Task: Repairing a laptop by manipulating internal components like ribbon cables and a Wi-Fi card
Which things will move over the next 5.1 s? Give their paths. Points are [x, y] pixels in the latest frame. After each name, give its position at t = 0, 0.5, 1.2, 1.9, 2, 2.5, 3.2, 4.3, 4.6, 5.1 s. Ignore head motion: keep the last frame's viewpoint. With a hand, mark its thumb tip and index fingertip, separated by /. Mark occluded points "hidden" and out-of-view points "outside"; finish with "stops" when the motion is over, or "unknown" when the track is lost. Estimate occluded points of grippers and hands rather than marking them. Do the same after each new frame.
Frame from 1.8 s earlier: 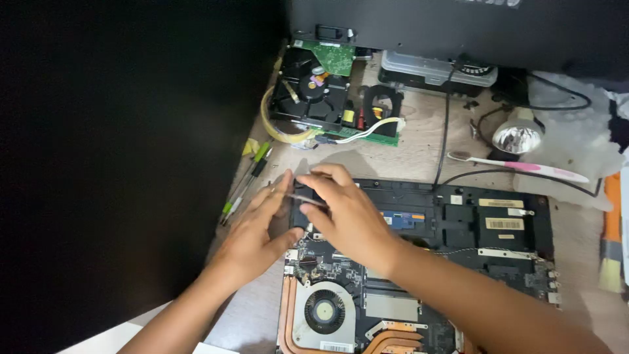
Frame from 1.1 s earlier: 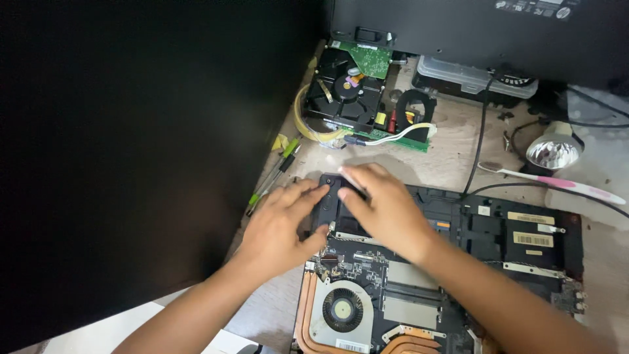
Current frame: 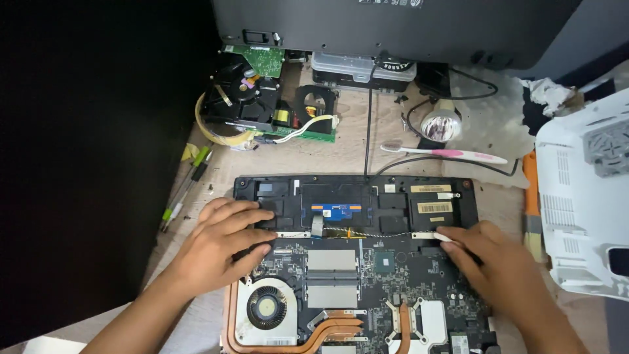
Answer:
thin metal pry tool: [452, 242] [485, 227] [478, 212] [477, 221] [461, 235] [461, 234] [463, 231] [471, 198] [444, 231] [429, 240]
left hand: [267, 247]/[273, 237] [244, 223]/[235, 183] [252, 222]/[251, 191] [259, 231]/[260, 203] [276, 245]/[279, 215] [239, 195]/[252, 183] [256, 205]/[246, 171] [245, 216]/[238, 191] [265, 224]/[259, 195] [317, 244]/[319, 233]
right hand: [450, 250]/[441, 228] [476, 238]/[478, 220] [463, 223]/[480, 203] [460, 229]/[469, 208] [450, 238]/[450, 222] [450, 242]/[451, 224] [452, 241]/[453, 223] [472, 214]/[472, 203] [445, 233]/[440, 216] [430, 243]/[422, 223]

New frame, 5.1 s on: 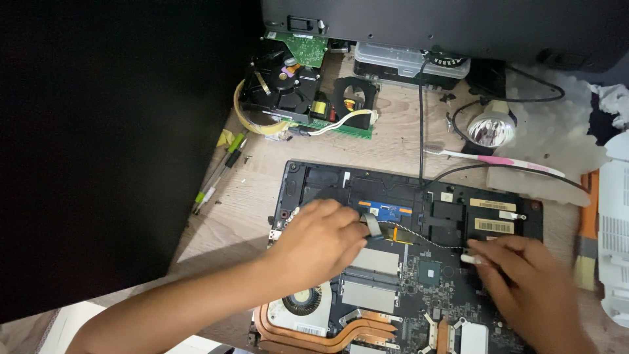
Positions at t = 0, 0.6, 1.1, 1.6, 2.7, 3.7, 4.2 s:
thin metal pry tool: [480, 261] [452, 268] [464, 267] [461, 265] [458, 265] [516, 256] [538, 255]
left hand: [361, 242]/[364, 231] [365, 251]/[373, 248] [379, 298]/[379, 242] [368, 296]/[350, 225] [368, 294]/[354, 235] [361, 292]/[350, 237] [358, 291]/[349, 235]
right hand: [480, 264]/[475, 240] [453, 266]/[442, 260] [464, 267]/[456, 250] [463, 273]/[462, 265] [463, 265]/[464, 267] [506, 260]/[508, 271] [521, 259]/[528, 275]

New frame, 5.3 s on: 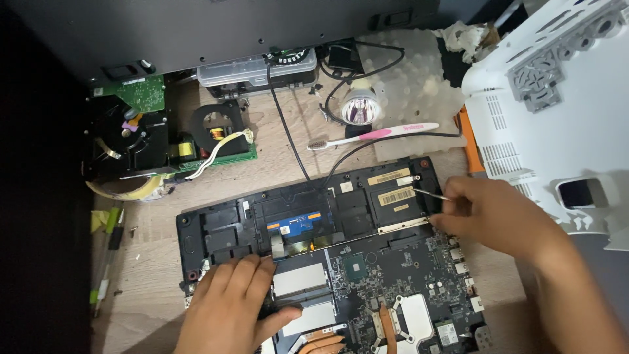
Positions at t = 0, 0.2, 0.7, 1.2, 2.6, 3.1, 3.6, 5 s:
thin metal pry tool: [438, 197] [442, 198] [449, 198] [440, 192] [430, 176] stops
left hand: [299, 315]/[270, 263] [297, 315]/[269, 261] [297, 315]/[269, 262] [298, 314]/[270, 262] [284, 279]/[269, 233] [283, 279]/[269, 229] [281, 279]/[273, 232] [298, 300]/[301, 263]
right hand: [434, 221]/[455, 222] [438, 214]/[453, 216] [444, 213]/[442, 218] [443, 216]/[441, 210] [430, 186]/[439, 186] stops

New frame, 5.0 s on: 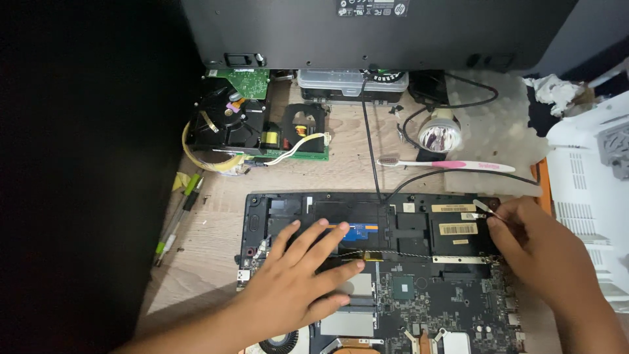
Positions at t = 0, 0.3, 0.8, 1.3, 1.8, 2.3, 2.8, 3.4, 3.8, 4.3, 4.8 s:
thin metal pry tool: [492, 213] [493, 213] [544, 257] [442, 293] [425, 256] [424, 268] [419, 271] [410, 307] [427, 283] [423, 296] [453, 294]
opened laptop with exposed motherboard: [374, 284] [374, 284] [374, 284] [374, 284] [374, 284] [374, 284] [374, 284] [374, 284] [374, 284] [372, 292] [368, 272]
left hand: [349, 299]/[360, 265] [345, 298]/[344, 276] [345, 299]/[345, 272] [347, 299]/[344, 271] [345, 300]/[346, 271] [345, 301]/[344, 270] [346, 300]/[345, 270] [347, 299]/[345, 270] [345, 299]/[344, 270] outside outside/[374, 347]
right hand: [494, 224]/[504, 228] [494, 224]/[502, 226] [532, 254]/[498, 239] [426, 301]/[416, 283] [419, 255]/[400, 261] [396, 268]/[413, 295] [395, 278]/[385, 260] [386, 291]/[378, 290] [404, 310]/[391, 294] [408, 313]/[389, 300] [427, 306]/[405, 291]

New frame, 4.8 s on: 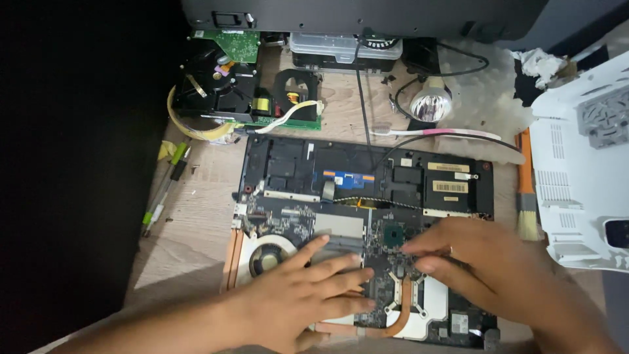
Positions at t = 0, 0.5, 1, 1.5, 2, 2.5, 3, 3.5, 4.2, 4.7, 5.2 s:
thin metal pry tool: [447, 251] [432, 246] [430, 248] [426, 267] [439, 259] [456, 226] [422, 213] stops
left hand: [324, 339]/[371, 304] [321, 325]/[369, 296] [328, 320]/[370, 293] [341, 330]/[370, 293] [393, 275]/[387, 252] [342, 267]/[349, 256] [348, 294]/[359, 276] [353, 257]/[368, 251] [329, 266]/[351, 200] stops
right hand: [423, 262]/[401, 250] [412, 256]/[399, 253] [406, 259]/[397, 251] [400, 286]/[393, 265] [404, 261]/[395, 254] [435, 230]/[413, 216] [402, 215]/[387, 213] [403, 212]/[387, 211] [398, 215]/[386, 210] stops

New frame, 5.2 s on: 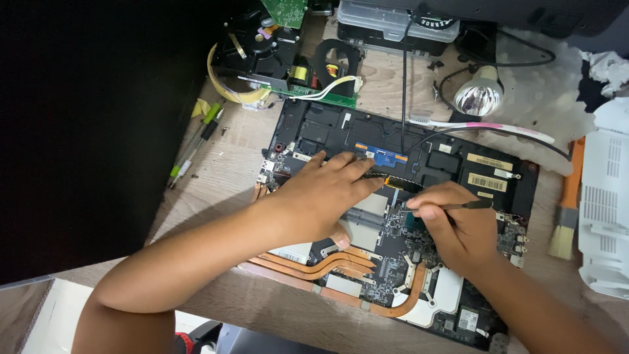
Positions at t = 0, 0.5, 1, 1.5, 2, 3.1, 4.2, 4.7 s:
thin metal pry tool: [449, 206] [448, 207] [449, 207] [446, 241] [414, 254] [414, 243] stops
right hand: [424, 204]/[411, 199] [425, 203]/[411, 201] [424, 204]/[411, 200] [420, 242]/[403, 242] [388, 260]/[386, 256] [395, 246]/[402, 254] [393, 245]/[400, 251] [391, 245]/[398, 250]

